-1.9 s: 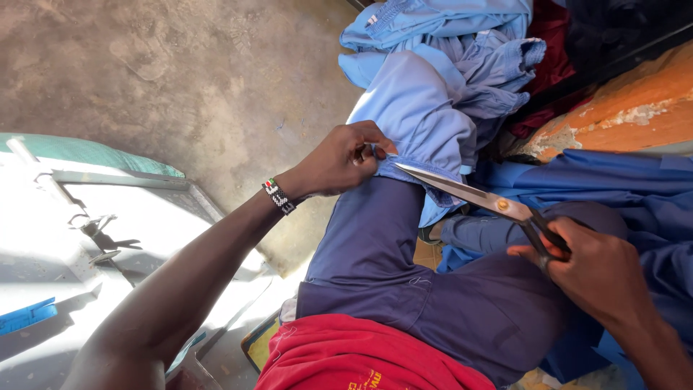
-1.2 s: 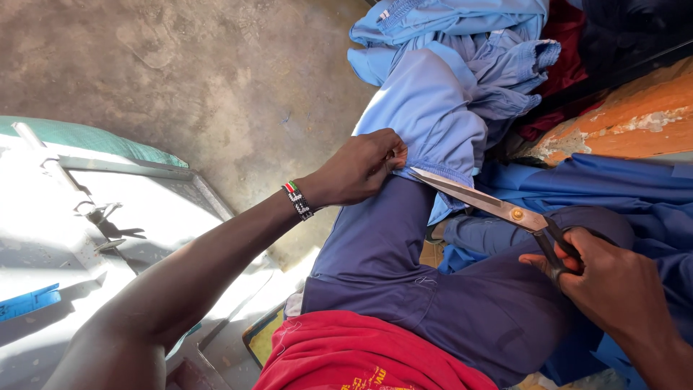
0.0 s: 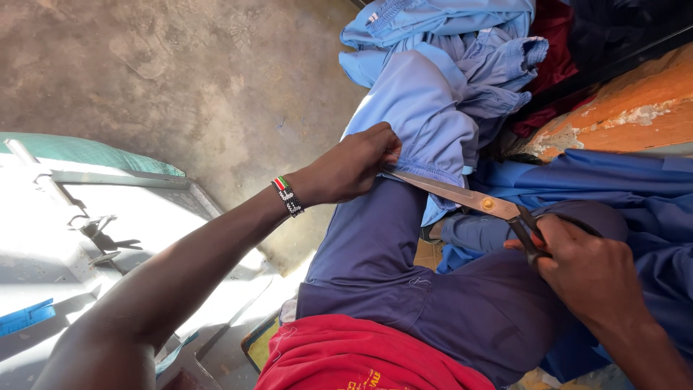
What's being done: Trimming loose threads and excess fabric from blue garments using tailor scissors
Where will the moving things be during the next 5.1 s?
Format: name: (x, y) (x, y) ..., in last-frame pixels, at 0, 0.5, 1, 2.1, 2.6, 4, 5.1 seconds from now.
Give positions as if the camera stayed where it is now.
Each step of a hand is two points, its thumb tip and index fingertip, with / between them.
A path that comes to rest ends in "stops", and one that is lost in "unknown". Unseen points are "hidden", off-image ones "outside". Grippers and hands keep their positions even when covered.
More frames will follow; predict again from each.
large tailor scissors with black handles: (487, 204) (543, 201) (528, 209) (524, 216) (515, 208) (510, 204) (512, 193)
left hand: (370, 164)/(389, 161) (389, 155)/(417, 132) (398, 158)/(418, 142) (396, 158)/(412, 161) (406, 152)/(411, 158) (398, 145)/(406, 145) (389, 151)/(406, 153)
right hand: (538, 257)/(550, 241) (537, 259)/(582, 255) (528, 264)/(571, 260) (526, 267)/(570, 269) (526, 256)/(569, 259) (520, 262)/(572, 258) (526, 254)/(581, 245)

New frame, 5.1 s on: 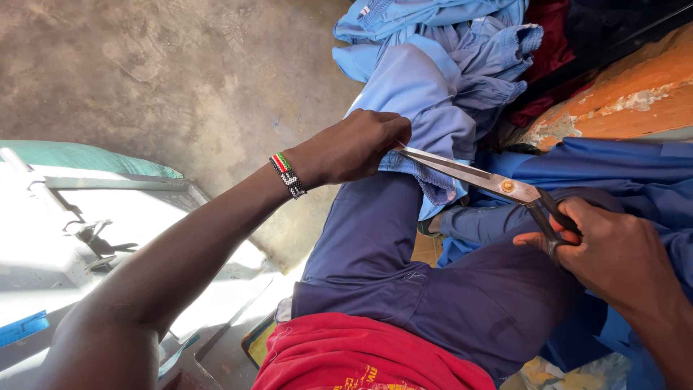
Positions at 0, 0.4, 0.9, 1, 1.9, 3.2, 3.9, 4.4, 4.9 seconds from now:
large tailor scissors with black handles: (507, 186) (518, 186) (498, 187) (501, 186) (486, 181) (476, 184) (525, 203) (513, 208) (516, 208)
small blue fabric scrap: hidden hidden (267, 142) (265, 149) (247, 211) stops
left hand: (379, 148)/(396, 149) (364, 139)/(385, 133) (268, 134)/(263, 149) (274, 157)/(248, 175) (376, 154)/(373, 155) (347, 157)/(353, 150) (387, 176)/(392, 178) (389, 167)/(402, 161) (381, 176)/(392, 168)
right hand: (522, 247)/(577, 237) (530, 248)/(587, 240) (524, 242)/(575, 238) (519, 246)/(574, 234) (512, 231)/(565, 224) (526, 215)/(549, 222) (532, 260)/(579, 255) (528, 264)/(582, 263) (531, 262)/(589, 262)

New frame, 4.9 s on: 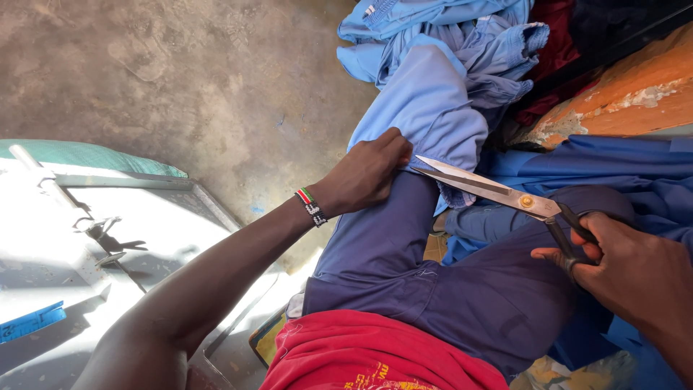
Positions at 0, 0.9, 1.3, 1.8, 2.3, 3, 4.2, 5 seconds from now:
large tailor scissors with black handles: (525, 202) (540, 190) (540, 199) (531, 202) (521, 201) (465, 131) (481, 91) (530, 179)
light blue trousers with elastic cuffs: (424, 114) (419, 111) (425, 109) (426, 108) (427, 105) (437, 116) (439, 112) (440, 118)
left hand: (391, 170)/(402, 161) (418, 155)/(413, 163) (401, 155)/(423, 149) (393, 153)/(429, 147) (395, 156)/(427, 148) (409, 169)/(429, 140) (450, 113)/(450, 117) (419, 121)/(422, 126)
right hand: (541, 255)/(599, 254) (532, 244)/(570, 242) (532, 254)/(572, 250) (537, 264)/(587, 259) (548, 256)/(586, 246) (453, 191)/(490, 184) (457, 136)/(469, 152) (534, 230)/(580, 225)

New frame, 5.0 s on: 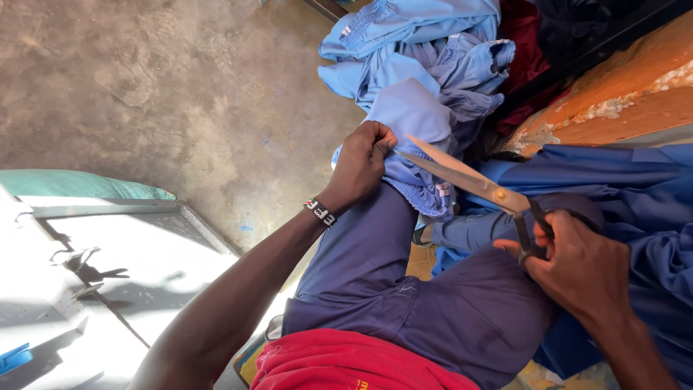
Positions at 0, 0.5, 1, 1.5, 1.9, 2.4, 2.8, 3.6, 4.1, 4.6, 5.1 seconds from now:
large tailor scissors with black handles: (499, 194) (513, 200) (504, 195) (487, 139) (453, 121) (452, 134) (456, 139) (479, 156) (481, 142) (463, 119) (481, 100)
light blue trousers with elastic cuffs: (407, 139) (402, 139) (404, 138) (398, 137) (403, 137) (403, 139) (400, 139) (402, 152) (347, 181) (369, 169) (427, 187)
left hand: (386, 142)/(390, 147) (390, 157)/(398, 156) (380, 162)/(392, 156) (324, 177)/(339, 135) (379, 149)/(391, 143) (416, 141)/(415, 146) (308, 95)/(319, 117) (356, 143)/(352, 150) (204, 212)/(169, 242) (391, 73)/(362, 81) (522, 275)/(473, 280)
right hand: (506, 244)/(549, 238) (522, 250)/(567, 243) (518, 243)/(557, 237) (459, 200)/(477, 184) (441, 179)/(464, 180) (447, 186)/(458, 188) (445, 191)/(458, 194) (451, 201)/(467, 212) (454, 187)/(467, 196) (435, 148)/(447, 170) (455, 155)/(450, 170)

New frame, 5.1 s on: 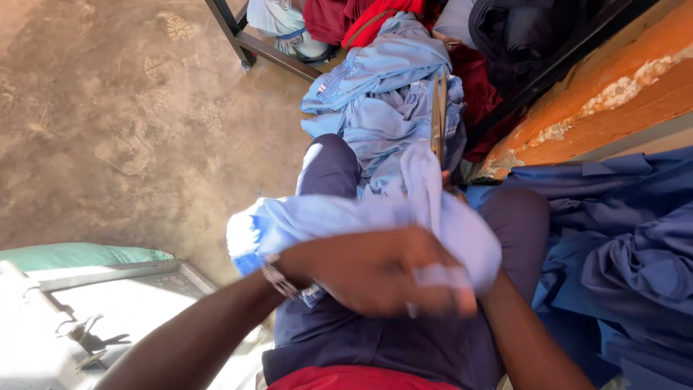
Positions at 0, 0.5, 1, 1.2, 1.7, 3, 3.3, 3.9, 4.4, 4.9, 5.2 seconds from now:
large tailor scissors with black handles: (437, 141) (447, 151) (428, 204) (416, 202) (405, 203) (413, 114) (443, 107) (459, 126) (469, 133) (473, 139) (465, 134)
light blue trousers with elastic cuffs: (395, 222) (395, 266) (375, 255) (370, 256) (364, 250) (359, 255) (355, 257) (365, 258) stops
left hand: (457, 287)/(428, 298) (429, 141)/(439, 168) (375, 152)/(370, 157) (365, 155)/(362, 158) (352, 153)/(352, 141) (382, 165)/(374, 140) (379, 171)/(379, 161) (369, 181)/(371, 157) (400, 172)/(388, 184) (381, 183)/(385, 170) (389, 160)/(383, 166)
right hand: (423, 190)/(423, 203) (422, 226)/(425, 218) (428, 245)/(440, 252) (426, 233)/(425, 249) (424, 233)/(421, 251) (394, 167)/(406, 164) (410, 157)/(426, 158) (425, 173)/(436, 170) (423, 167)/(442, 170) (427, 170)/(442, 173) (423, 171)/(437, 174)

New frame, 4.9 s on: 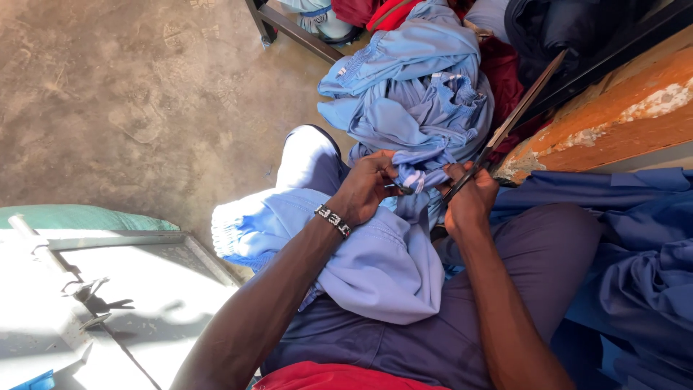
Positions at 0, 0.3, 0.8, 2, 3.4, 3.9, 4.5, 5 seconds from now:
large tailor scissors with black handles: (499, 135) (492, 130) (478, 125) (406, 162) (405, 158) (398, 160) (450, 122) (485, 119)
light blue trousers with elastic cuffs: (370, 251) (375, 252) (371, 252) (352, 228) (361, 232) (359, 230) (365, 226) (371, 234)
left hand: (398, 174)/(403, 160) (410, 150)/(401, 156) (409, 175)/(420, 160) (351, 102)/(353, 99) (371, 109)/(374, 112) (361, 105)/(359, 104) (413, 140)/(415, 138) (435, 166)/(442, 147)
right hand: (446, 164)/(462, 168) (442, 165)/(457, 170) (438, 161)/(450, 168) (396, 211)/(410, 211) (415, 183)/(415, 207) (407, 188)/(412, 212) (419, 173)/(441, 174) (445, 164)/(459, 167)

